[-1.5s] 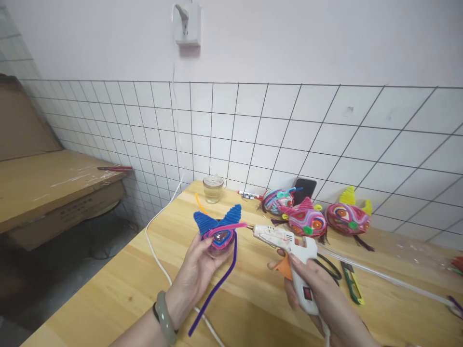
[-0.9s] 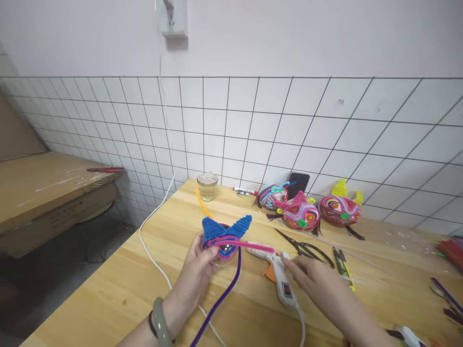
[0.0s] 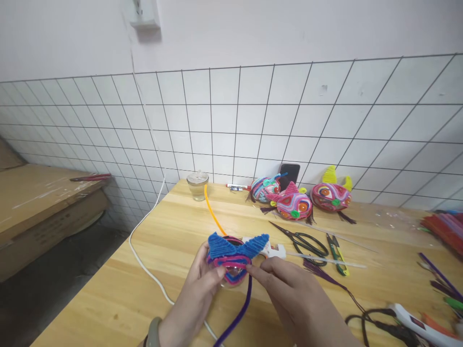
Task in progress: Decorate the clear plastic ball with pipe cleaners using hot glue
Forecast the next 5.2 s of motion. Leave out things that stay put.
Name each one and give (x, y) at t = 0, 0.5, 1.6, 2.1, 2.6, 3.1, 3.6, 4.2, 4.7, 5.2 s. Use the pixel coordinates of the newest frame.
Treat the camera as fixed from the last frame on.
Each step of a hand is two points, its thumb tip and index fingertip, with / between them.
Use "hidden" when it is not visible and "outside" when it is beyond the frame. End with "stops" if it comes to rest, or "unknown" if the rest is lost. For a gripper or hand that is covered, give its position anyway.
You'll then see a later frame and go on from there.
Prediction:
orange pipe cleaner: (211, 209) (213, 210) (218, 216) (218, 216) (217, 217) stops
left hand: (227, 263)/(225, 240) (229, 264)/(229, 242) (229, 266)/(231, 246) (230, 262)/(232, 247) (230, 267)/(232, 252) (228, 263)/(235, 253) (229, 262)/(235, 251) (221, 257)/(233, 249) (225, 258)/(234, 254) (226, 258)/(233, 253)

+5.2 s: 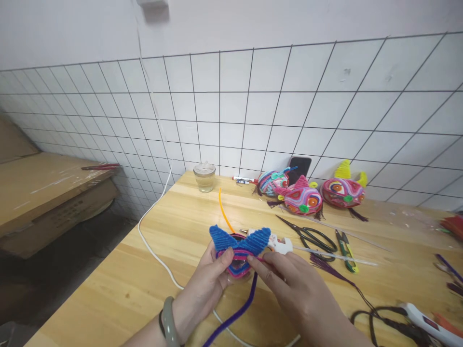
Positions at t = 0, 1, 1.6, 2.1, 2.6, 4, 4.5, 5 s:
left hand: (233, 248)/(240, 244) (233, 248)/(237, 240) (234, 254)/(236, 237) (232, 256)/(235, 239) stops

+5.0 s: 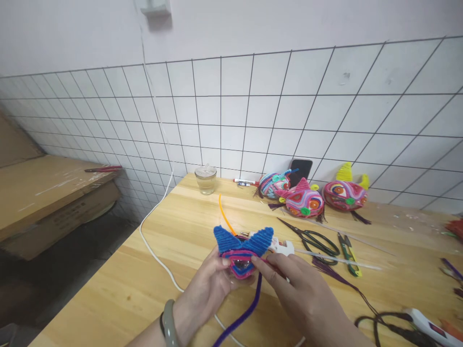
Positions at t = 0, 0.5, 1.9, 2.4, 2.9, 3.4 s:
clear ball decorated with pipe cleaners and blue fins: (241, 255) (241, 255) (238, 258) (235, 256) (218, 239) (223, 249)
orange pipe cleaner: (224, 214) (223, 214) (223, 211) (220, 206) (211, 192) (219, 189)
left hand: (233, 260)/(241, 248) (235, 260)/(242, 249) (237, 254)/(241, 237) (233, 255)/(234, 227) (206, 239)/(210, 210) (210, 258)/(211, 212)
right hand: (274, 272)/(252, 260) (274, 271)/(252, 260) (273, 280)/(249, 263) (276, 273)/(258, 256) (288, 254)/(306, 281) (319, 237)/(313, 239)

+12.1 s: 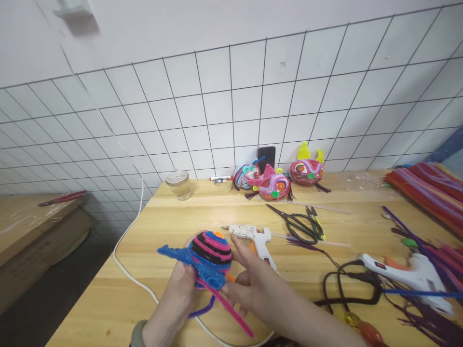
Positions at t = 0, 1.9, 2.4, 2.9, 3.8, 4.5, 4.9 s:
clear ball decorated with pipe cleaners and blue fins: (208, 258) (208, 246) (210, 246) (217, 250) (234, 249) stops
left hand: (188, 265)/(209, 246) (177, 234)/(207, 228) (181, 236)/(211, 230) (178, 242)/(216, 230) (201, 245)/(199, 252) (204, 248)/(199, 239) (201, 244)/(202, 238)
right hand: (217, 298)/(217, 241) outside/(291, 304) (274, 227)/(267, 207) (225, 288)/(230, 226) (239, 256)/(227, 240) (236, 262)/(227, 234) (236, 263)/(227, 239)

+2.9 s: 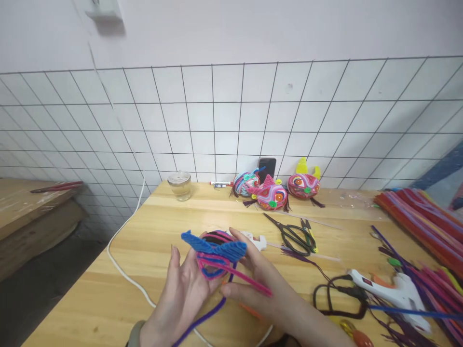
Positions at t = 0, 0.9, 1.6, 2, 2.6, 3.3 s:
clear ball decorated with pipe cleaners and blue fins: (216, 253) (234, 252) stops
left hand: (178, 241)/(216, 232) (201, 246)/(197, 253) (203, 250)/(198, 240) (200, 245)/(200, 239) (208, 253)/(202, 249) (208, 255)/(202, 252)
right hand: (222, 290)/(229, 230) (239, 258)/(227, 243) (236, 263)/(227, 238) (236, 265)/(228, 242) (237, 266)/(229, 225) (238, 266)/(229, 227)

